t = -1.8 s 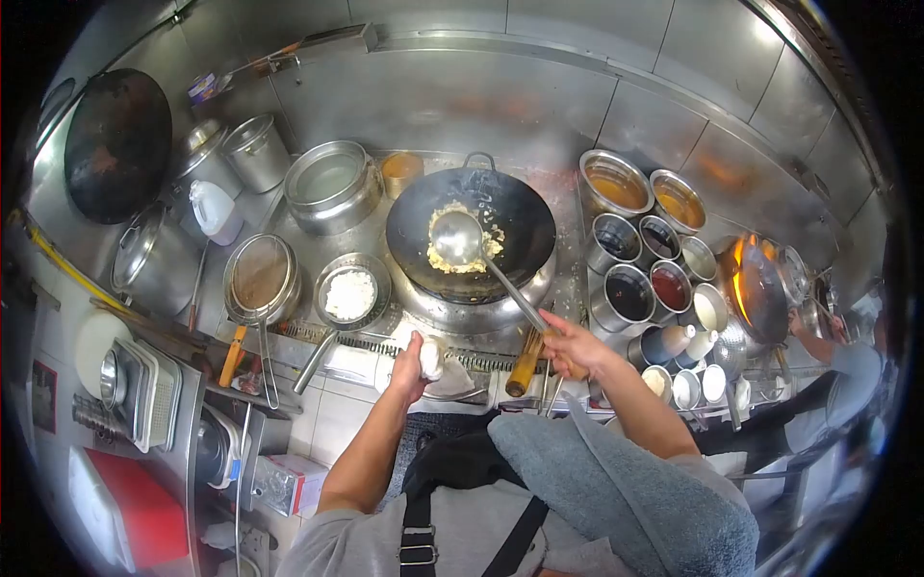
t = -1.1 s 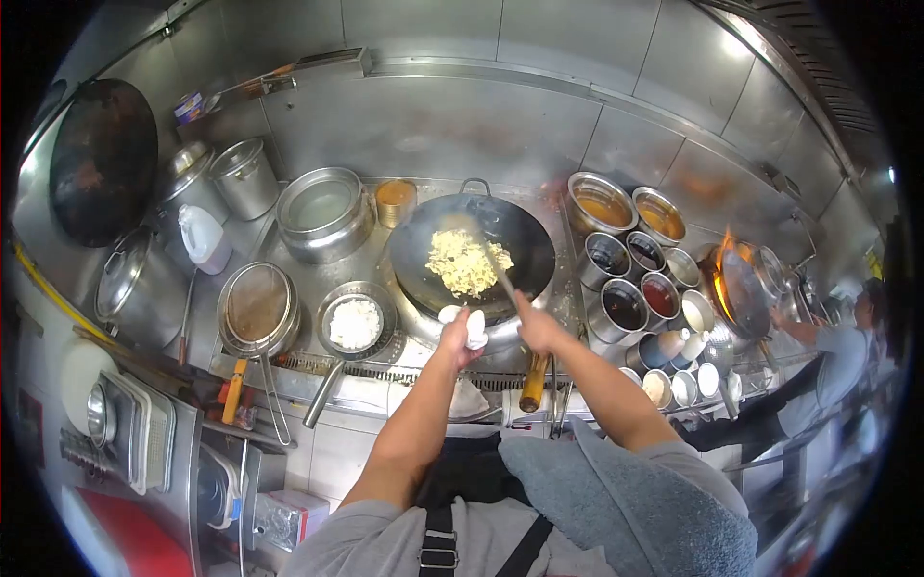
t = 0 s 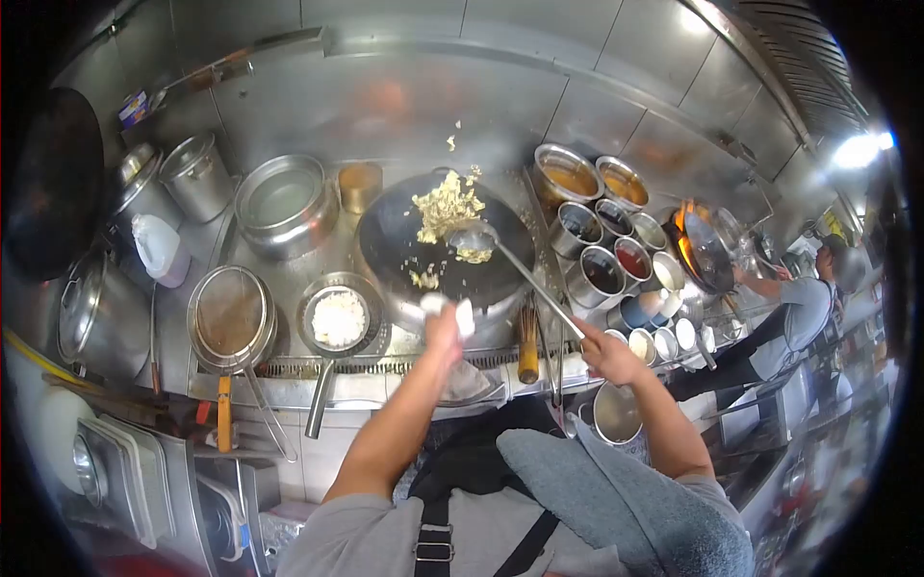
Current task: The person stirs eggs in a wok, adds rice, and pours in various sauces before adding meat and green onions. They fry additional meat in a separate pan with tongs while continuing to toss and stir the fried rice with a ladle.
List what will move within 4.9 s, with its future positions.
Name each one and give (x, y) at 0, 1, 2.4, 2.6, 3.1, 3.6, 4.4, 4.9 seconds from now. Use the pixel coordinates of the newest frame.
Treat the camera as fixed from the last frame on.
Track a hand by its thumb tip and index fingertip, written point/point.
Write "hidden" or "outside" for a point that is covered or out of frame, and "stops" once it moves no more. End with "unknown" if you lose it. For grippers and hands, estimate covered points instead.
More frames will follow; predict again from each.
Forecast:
long metal ladle with wooden handle: (531, 283) (587, 274) hidden hidden hidden hidden hidden hidden
folded white cloth: (452, 313) (375, 389) stops
steel rice bowl: (338, 319) (337, 318) (672, 384) outside outside stops
steel rice bowl: hidden hidden outside outside outside outside outside (662, 443)
left hand: (450, 297)/(457, 299) (333, 338)/(331, 340) (645, 384)/(644, 377) outside outside outside outside (647, 445)/(648, 436)
right hand: (585, 353)/(576, 312) (601, 358)/(612, 326) outside unknown

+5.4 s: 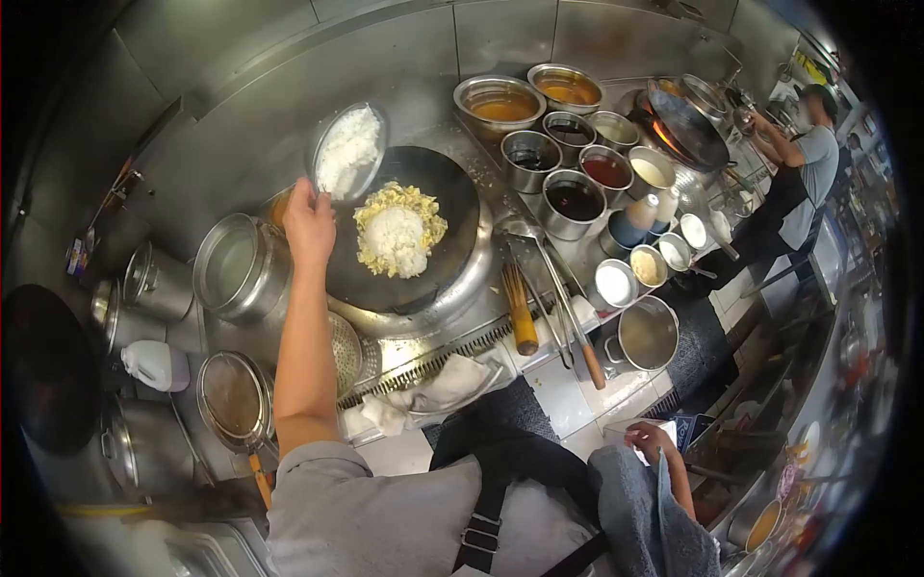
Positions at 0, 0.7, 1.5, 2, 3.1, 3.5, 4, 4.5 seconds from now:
steel rice bowl: (348, 151) (440, 102) (651, 560) outside hidden hidden hidden hidden
small steel bowl of meat: hidden hidden hidden outside (642, 457) (495, 410) (405, 415) (374, 424)
mesh strainer with orange handle: (231, 395) hidden hidden hidden (232, 393) (244, 357) (323, 348) (317, 336)
large browned piece of chicken: hidden hidden hidden outside (650, 455) (503, 402) (409, 406) (374, 413)
left hand: (324, 192)/(322, 192) (415, 126)/(404, 116) (671, 575)/(674, 574) (652, 513)/(654, 513) (273, 484)/(246, 475) (260, 490)/(247, 475) (320, 471)/(308, 460) (334, 420)/(310, 406)
right hand: (632, 436)/(630, 427) (632, 512)/(632, 514) outside outside (639, 490)/(642, 472) (519, 438)/(509, 421) (449, 406)/(439, 397) (414, 402)/(403, 398)

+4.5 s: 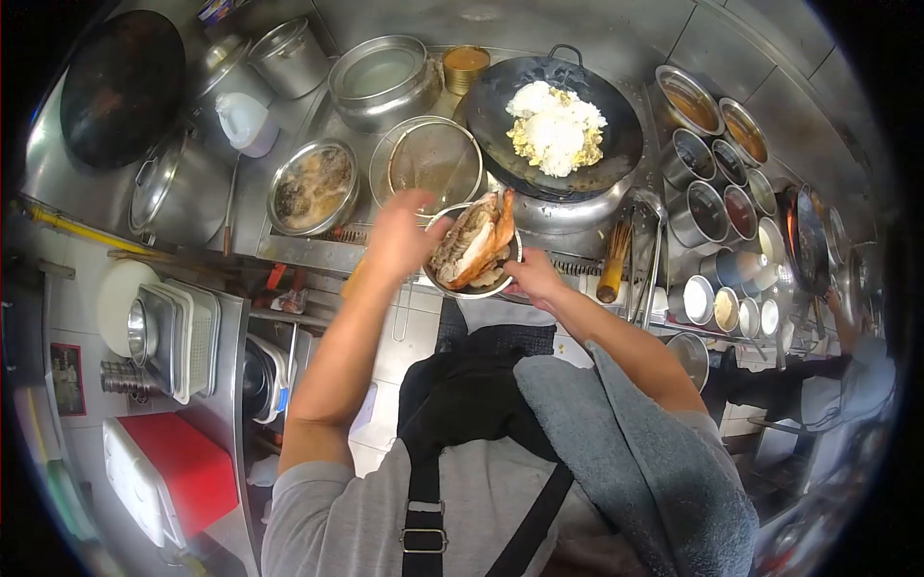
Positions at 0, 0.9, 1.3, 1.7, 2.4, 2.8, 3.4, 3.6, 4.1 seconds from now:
small steel bowl of meat: (472, 250) (352, 211) (315, 203) (347, 220) (411, 222) (449, 234) (394, 280) (363, 284) (257, 267)
large browned piece of chicken: (475, 242) (282, 198) (228, 178) (229, 183) (265, 188) hidden hidden hidden hidden
left hand: (441, 221)/(425, 196) (303, 158)/(300, 154) (233, 144)/(234, 143) (228, 156)/(228, 156) (211, 137)/(192, 126) (171, 218)/(158, 204) (357, 294)/(361, 296) (333, 301)/(336, 299) (247, 297)/(246, 288)
right hand: (505, 263)/(495, 255) (382, 221)/(381, 215) (338, 211)/(342, 205) (372, 228)/(373, 221) (436, 241)/(435, 233) (477, 252)/(473, 245) (429, 286)/(424, 278) (402, 279)/(401, 281) (441, 275)/(444, 279)

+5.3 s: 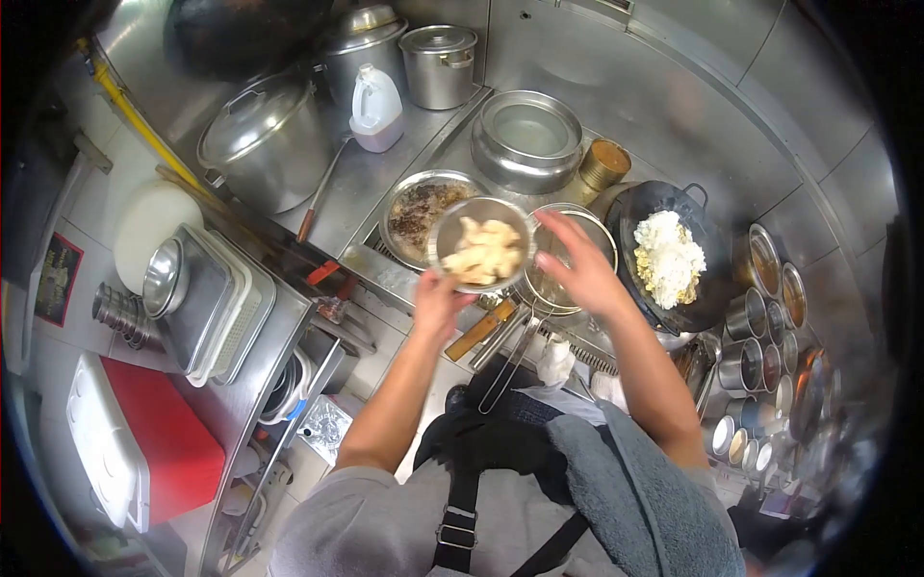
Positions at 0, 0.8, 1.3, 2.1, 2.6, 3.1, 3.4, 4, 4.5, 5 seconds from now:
long metal ladle with wooden handle: hidden (694, 410) (695, 399) (793, 348) (725, 312) (693, 334) stops
small steel bowl of meat: (482, 245) (339, 206) stops
mesh strainer with orange handle: (570, 252) (570, 252) (574, 270) (439, 195) stops
squeeze bottle of dark sauce: hidden hidden hidden (773, 427) (773, 427) (773, 427) (777, 427) (817, 397) (785, 341) (786, 335)
left hand: (455, 270)/(453, 259) (385, 303)/(385, 306) (506, 361)/(482, 349) (423, 302)/(408, 303) (652, 245)/(647, 223) (771, 472)/(777, 447) (776, 441)/(785, 415) (824, 389)/(818, 371) (787, 326)/(783, 324) (800, 325)/(788, 304)
right hand: (545, 256)/(548, 213) (653, 482)/(653, 477) (664, 466)/(677, 454) (768, 434)/(792, 403) (737, 394)/(748, 356) (729, 508)/(739, 493) (677, 560)/(682, 552) (708, 531)/(713, 519) (713, 516)/(718, 502) (710, 523)/(716, 509)

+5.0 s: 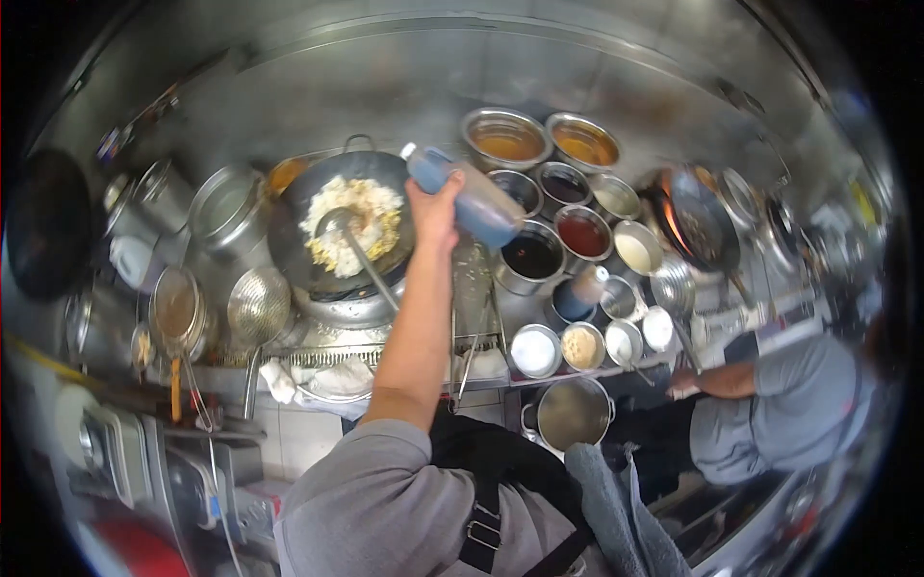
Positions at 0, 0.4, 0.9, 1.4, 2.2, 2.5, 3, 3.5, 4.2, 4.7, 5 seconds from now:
black wok: (346, 225) (346, 225) (346, 225) (346, 225) (346, 225) (346, 225) (321, 245) (311, 279) (332, 219) (326, 216) (322, 217)
long metal ladle with wooden handle: (367, 267) (367, 267) (367, 267) (367, 267) (328, 133) (325, 179) (325, 124) (346, 114) (345, 167) (315, 146) (329, 166)
folded white cloth: (279, 381) (279, 381) (279, 381) (279, 381) (242, 356) (283, 324) (292, 330) (291, 378) (323, 296) stops
squeeze bottle of dark sauce: (465, 196) (626, 214) (648, 285) (623, 293) stops
left hand: (460, 171)/(433, 165) (644, 216)/(618, 167) (652, 294)/(647, 260) (442, 304)/(434, 275) (240, 352)/(237, 337) (265, 304)/(285, 310) (287, 307)/(293, 307) (291, 354)/(295, 348) (319, 282)/(323, 284) stops
right hand: (586, 463)/(592, 439) (590, 501)/(601, 482) unknown

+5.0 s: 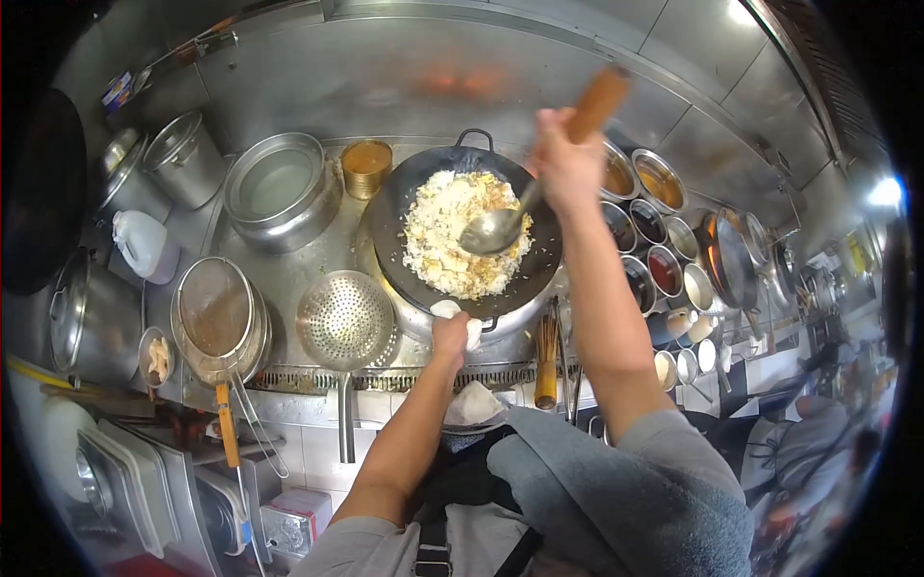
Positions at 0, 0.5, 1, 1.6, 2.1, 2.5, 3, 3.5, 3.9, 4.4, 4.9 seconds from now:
black wok: (466, 231) (463, 233) (460, 233) (470, 233) (475, 257) (468, 263) (465, 265) (463, 234) stops
long metal ladle with wooden handle: (536, 188) (547, 200) (501, 188) (510, 178) (522, 196) (527, 204) (511, 191) (496, 193) (497, 177) (515, 220) (544, 177)
folded white cloth: (459, 322) (458, 325) (457, 323) (463, 324) (464, 359) (456, 353) (456, 365) (448, 339) (366, 391) (356, 399) (384, 397)
left hand: (465, 311)/(468, 313) (465, 310)/(468, 316) (465, 312)/(466, 320) (464, 311)/(465, 316) (466, 348)/(470, 346) (464, 343)/(466, 339) (464, 357)/(465, 349) (444, 314)/(455, 324) (359, 370)/(371, 371) (356, 382)/(362, 378) (389, 378)/(393, 381)
right hand: (534, 117)/(543, 136) (579, 118)/(581, 137) (499, 128)/(502, 147) (532, 113)/(539, 128) (538, 108)/(542, 129) (551, 87)/(560, 107) (499, 92)/(514, 112) (487, 101)/(498, 121) (471, 110)/(488, 124) (520, 138)/(532, 153) (554, 93)/(561, 114)

